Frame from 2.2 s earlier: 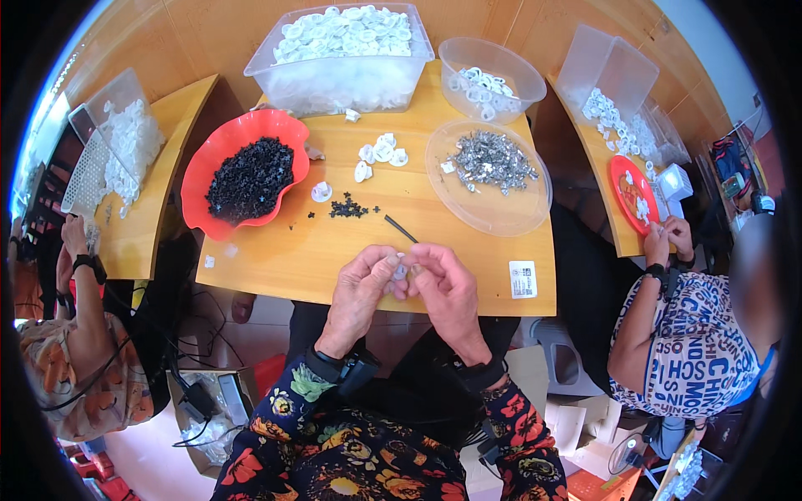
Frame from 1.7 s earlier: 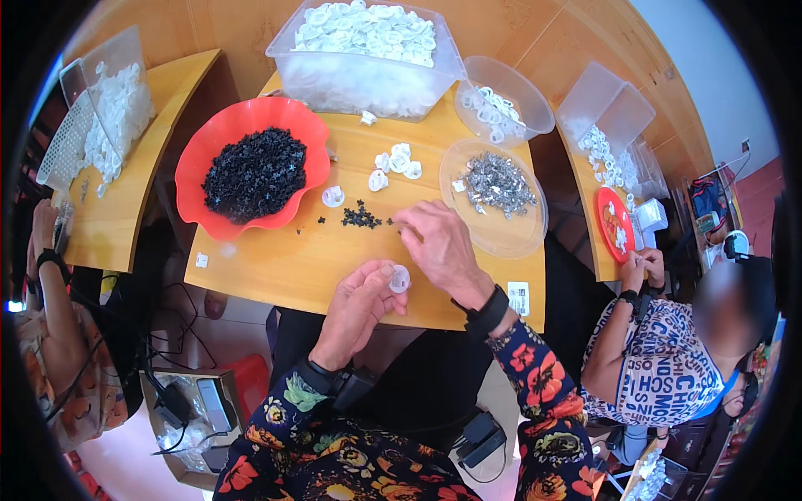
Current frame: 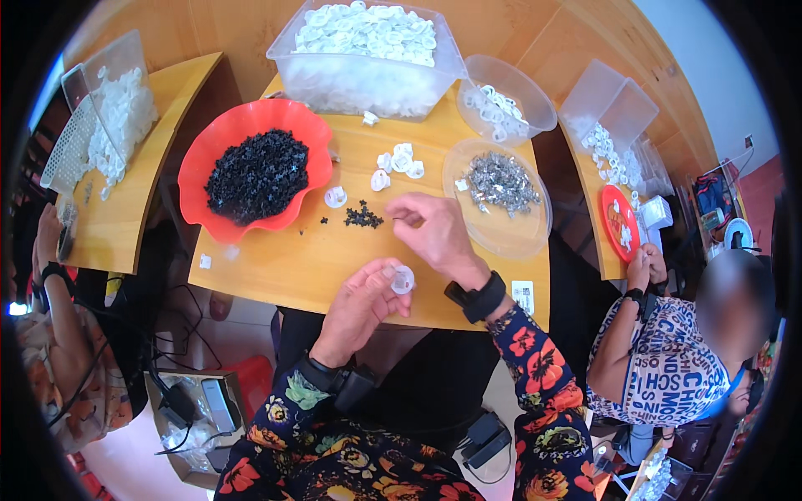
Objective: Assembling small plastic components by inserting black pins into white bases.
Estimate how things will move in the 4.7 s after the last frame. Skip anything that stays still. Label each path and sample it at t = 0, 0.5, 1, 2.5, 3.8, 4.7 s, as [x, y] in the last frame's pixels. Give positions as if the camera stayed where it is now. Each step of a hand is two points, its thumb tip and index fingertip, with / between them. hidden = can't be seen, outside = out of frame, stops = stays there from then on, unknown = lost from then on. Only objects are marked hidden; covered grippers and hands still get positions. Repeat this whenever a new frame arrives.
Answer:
small black pin: [393, 218] [405, 265] [399, 271] [402, 273] [406, 277] [405, 286]
right hand: [401, 222]/[398, 217] [413, 267]/[407, 258] [409, 273]/[409, 264] [412, 274]/[414, 269] [427, 294]/[418, 274] [415, 304]/[419, 278]

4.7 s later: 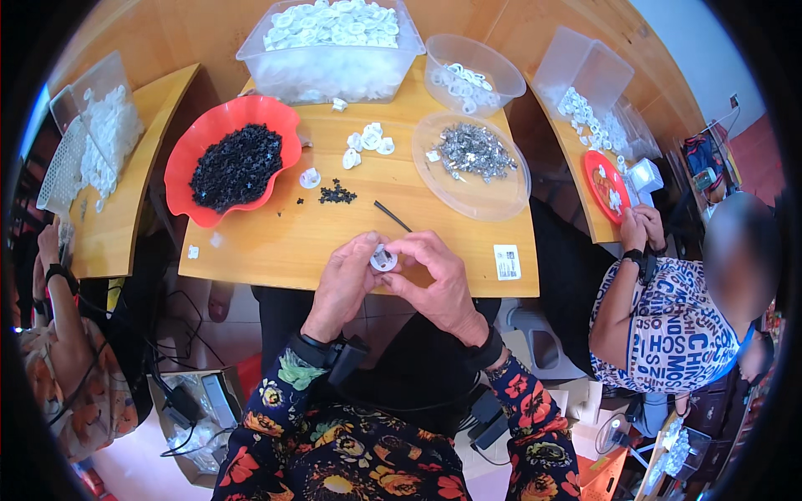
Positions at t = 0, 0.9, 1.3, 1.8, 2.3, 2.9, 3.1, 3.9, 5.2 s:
round white plastic base: [382, 259] [375, 268] [376, 272] [377, 273] [375, 270] [376, 278] [377, 273] hidden [415, 189]
round white plastic base: [351, 159] [351, 159] [351, 159] [351, 159] [351, 159] [351, 159] [351, 159] [351, 159] [362, 231]
left hand: [368, 236]/[392, 244] [366, 236]/[387, 254] [370, 241]/[384, 245] [368, 240]/[382, 239] [364, 240]/[381, 239] [359, 229]/[380, 225] [353, 224]/[378, 223] [370, 243]/[391, 240] [348, 225]/[369, 217]
right hand: [395, 274]/[395, 247] [380, 276]/[384, 257] [375, 278]/[385, 261] [378, 281]/[385, 264] [382, 265]/[385, 259] [382, 275]/[387, 264] [382, 265]/[388, 258] [391, 118]/[386, 113] [370, 238]/[364, 215]

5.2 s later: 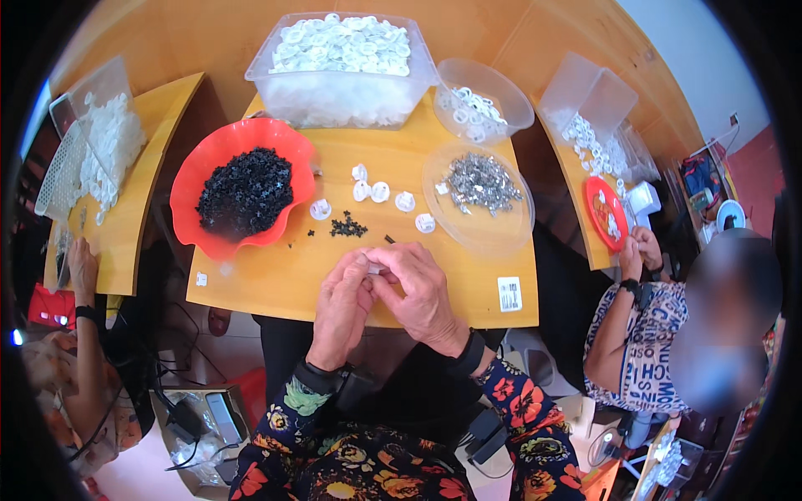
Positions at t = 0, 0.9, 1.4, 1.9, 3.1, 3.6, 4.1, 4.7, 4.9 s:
round white plastic base: [375, 268] [395, 290] [388, 293] [388, 281] [395, 284] [392, 285] [384, 282] stops
left hand: [360, 260]/[380, 252] [380, 284]/[395, 279] [377, 290]/[389, 281] [376, 275]/[385, 269] [381, 277]/[391, 270] [377, 275]/[393, 271] [367, 273]/[387, 271] [376, 281]/[387, 272] [381, 284]/[386, 274]
right hand: [381, 274]/[377, 253] [401, 282]/[400, 278] [396, 284]/[398, 286] [448, 239]/[448, 236] [406, 285]/[408, 278] [395, 277]/[393, 273] [403, 292]/[395, 278] [392, 284]/[398, 281] [391, 283]/[397, 283]

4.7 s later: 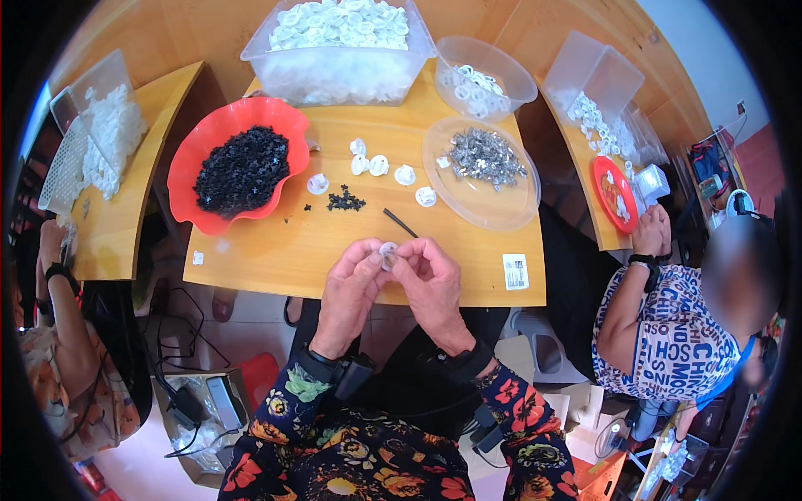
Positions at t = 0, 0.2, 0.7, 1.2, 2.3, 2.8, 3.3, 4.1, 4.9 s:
round white plastic base: [387, 254] [385, 252] [388, 265] [386, 273] [390, 270] [394, 270] [393, 281] [398, 285] [382, 271]
small metal clip: [385, 262] [386, 264] [388, 268] hidden [391, 271] [393, 270] [393, 283] [398, 287] [382, 272]
left hand: [374, 254]/[385, 246] [378, 257]/[385, 247] [370, 251]/[393, 258] [373, 254]/[393, 259] [371, 261]/[395, 259] [375, 265]/[395, 257] [373, 270]/[399, 269] [376, 271]/[400, 271] [362, 261]/[384, 256]
right hand: [391, 259]/[397, 255] [389, 257]/[396, 257] [405, 259]/[398, 250] [402, 277]/[391, 262] [408, 280]/[408, 268] [402, 288]/[403, 271] [427, 278]/[419, 278] [426, 274]/[420, 274] [375, 207]/[374, 203]

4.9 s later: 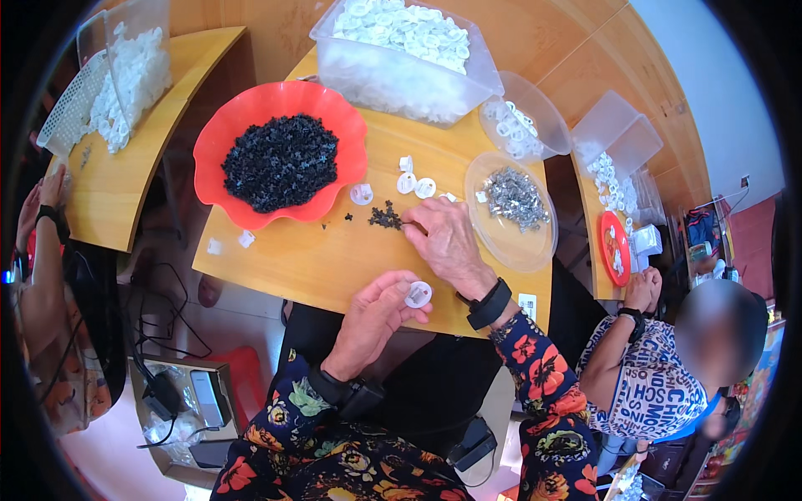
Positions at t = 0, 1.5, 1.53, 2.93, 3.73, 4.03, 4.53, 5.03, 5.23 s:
small black pin: [400, 224] [402, 256] [402, 257] [426, 288] hidden hidden [420, 296] stops
left hand: [400, 282]/[419, 280] [393, 281]/[413, 280] [393, 281]/[413, 280] [405, 285]/[421, 286] [407, 286]/[425, 287] [405, 285]/[425, 291] stops
right hand: [411, 228]/[410, 223] [413, 260]/[414, 254] [413, 262]/[414, 255] [435, 290]/[434, 283] [433, 302]/[437, 296] [431, 295]/[437, 290] [434, 296]/[433, 289] [433, 299]/[436, 295] [433, 299]/[428, 297]

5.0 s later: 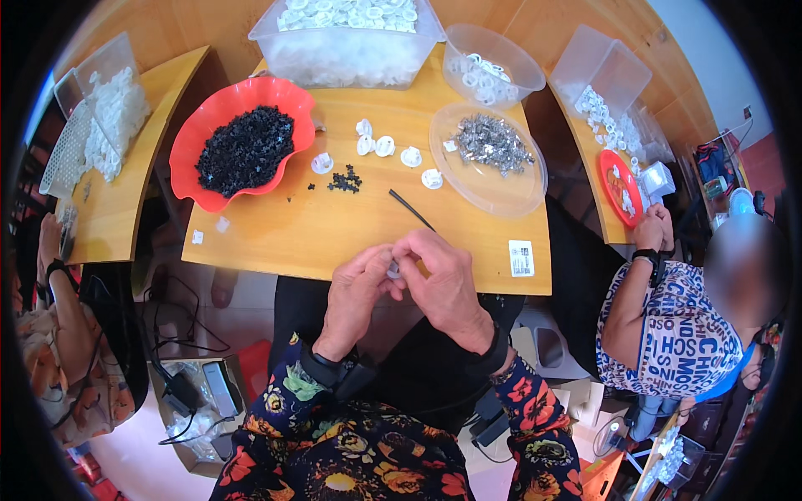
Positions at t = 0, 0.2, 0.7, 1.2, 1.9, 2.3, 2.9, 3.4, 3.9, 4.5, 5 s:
round white plastic base: [393, 268] [394, 268] [393, 264] [392, 263] [408, 262] [406, 266] [411, 264] [414, 260] stops
small black pin: [390, 255] [391, 256] [394, 258] [400, 256] [408, 255] [408, 256] hidden hidden hidden hidden [424, 251]
left hand: [384, 251]/[405, 253] [381, 250]/[404, 255] [377, 249]/[400, 258] [377, 245]/[401, 251] [398, 253]/[416, 252] [399, 256]/[414, 251] [409, 262]/[413, 246] [409, 269]/[413, 253] [410, 260]/[416, 250] [412, 263]/[421, 256] [409, 258]/[415, 246]
right hand: [406, 255]/[405, 250] [406, 257]/[401, 254] [416, 267]/[400, 249] [409, 269]/[401, 245] [416, 259]/[417, 255] [416, 262]/[419, 257] [415, 265]/[414, 251] [421, 268]/[422, 255] [424, 262]/[422, 254] [424, 257]/[425, 255] [430, 247]/[423, 250]

